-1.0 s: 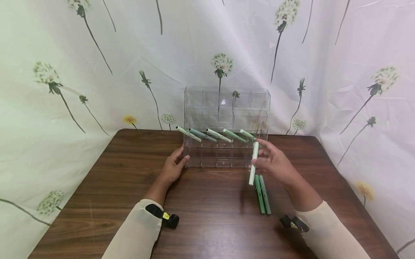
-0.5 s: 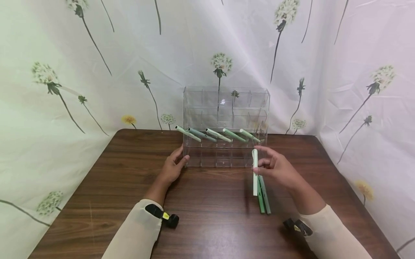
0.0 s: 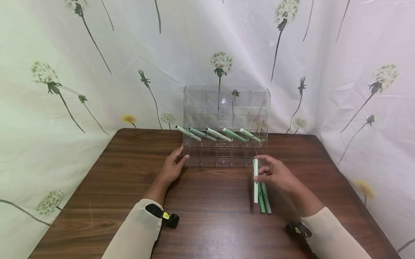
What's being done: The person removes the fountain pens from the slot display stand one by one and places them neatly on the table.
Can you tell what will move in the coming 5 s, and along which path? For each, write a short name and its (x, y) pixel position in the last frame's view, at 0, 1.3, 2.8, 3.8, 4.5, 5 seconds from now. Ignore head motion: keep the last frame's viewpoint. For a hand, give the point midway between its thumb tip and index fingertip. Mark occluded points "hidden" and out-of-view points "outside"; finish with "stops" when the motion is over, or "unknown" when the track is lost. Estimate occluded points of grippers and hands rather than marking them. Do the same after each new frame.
white fountain pen: (256, 181) (254, 188) (252, 196) stops
right hand: (246, 168) (243, 175) (241, 182) (240, 180) (240, 180) (242, 177)

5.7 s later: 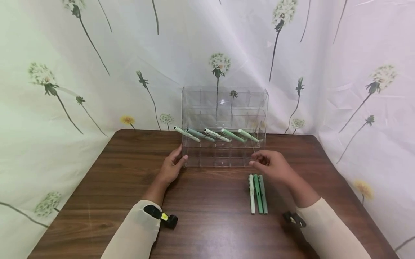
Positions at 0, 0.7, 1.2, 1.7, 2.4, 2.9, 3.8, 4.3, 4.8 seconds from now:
pale mint fountain pen: (248, 135) (248, 135) (248, 135) (247, 134) (248, 132) (252, 127) (252, 136) (252, 150) (252, 165)
right hand: (242, 161) (239, 133) (237, 132) (236, 133) (238, 131) (243, 122) (247, 127) (245, 136) (244, 148)

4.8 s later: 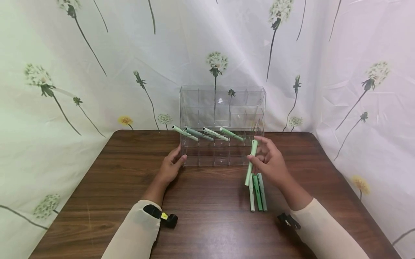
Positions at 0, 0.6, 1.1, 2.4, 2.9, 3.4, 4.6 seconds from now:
pale mint fountain pen: (251, 163) (254, 171) (250, 176) (247, 187) (247, 188) (247, 189) (247, 192)
right hand: (242, 147) (244, 155) (239, 161) (235, 173) (236, 173) (235, 175) (234, 178)

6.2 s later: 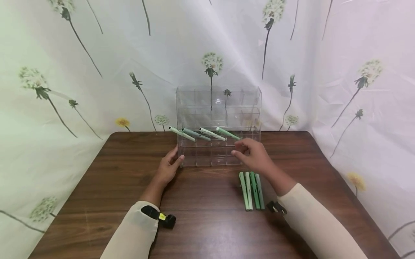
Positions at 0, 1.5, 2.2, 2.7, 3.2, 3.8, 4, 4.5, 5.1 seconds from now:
green fountain pen: (228, 134) (226, 133) (226, 132) (225, 132) (227, 132) (229, 127) (229, 126) (234, 117) (235, 133)
right hand: (225, 150) (213, 129) (217, 131) (216, 131) (216, 133) (218, 128) (219, 124) (226, 109) (225, 119)

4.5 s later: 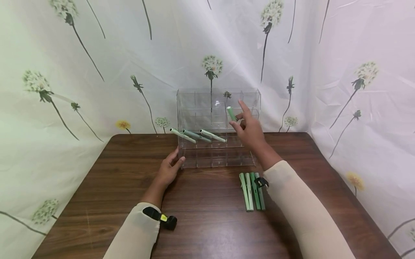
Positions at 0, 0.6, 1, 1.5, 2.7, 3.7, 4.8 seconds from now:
green fountain pen: (233, 119) (235, 134) (235, 145) (238, 152) (242, 155) (238, 172) (239, 184)
right hand: (226, 111) (225, 120) (224, 130) (226, 138) (229, 145) (224, 158) (227, 171)

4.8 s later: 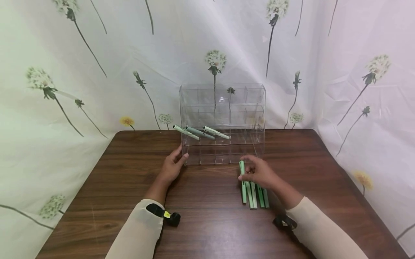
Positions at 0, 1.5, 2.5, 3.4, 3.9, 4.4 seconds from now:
green fountain pen: (243, 182) (243, 187) (243, 190) stops
right hand: (230, 169) (230, 173) (229, 176) (228, 177) (230, 170) (224, 149)

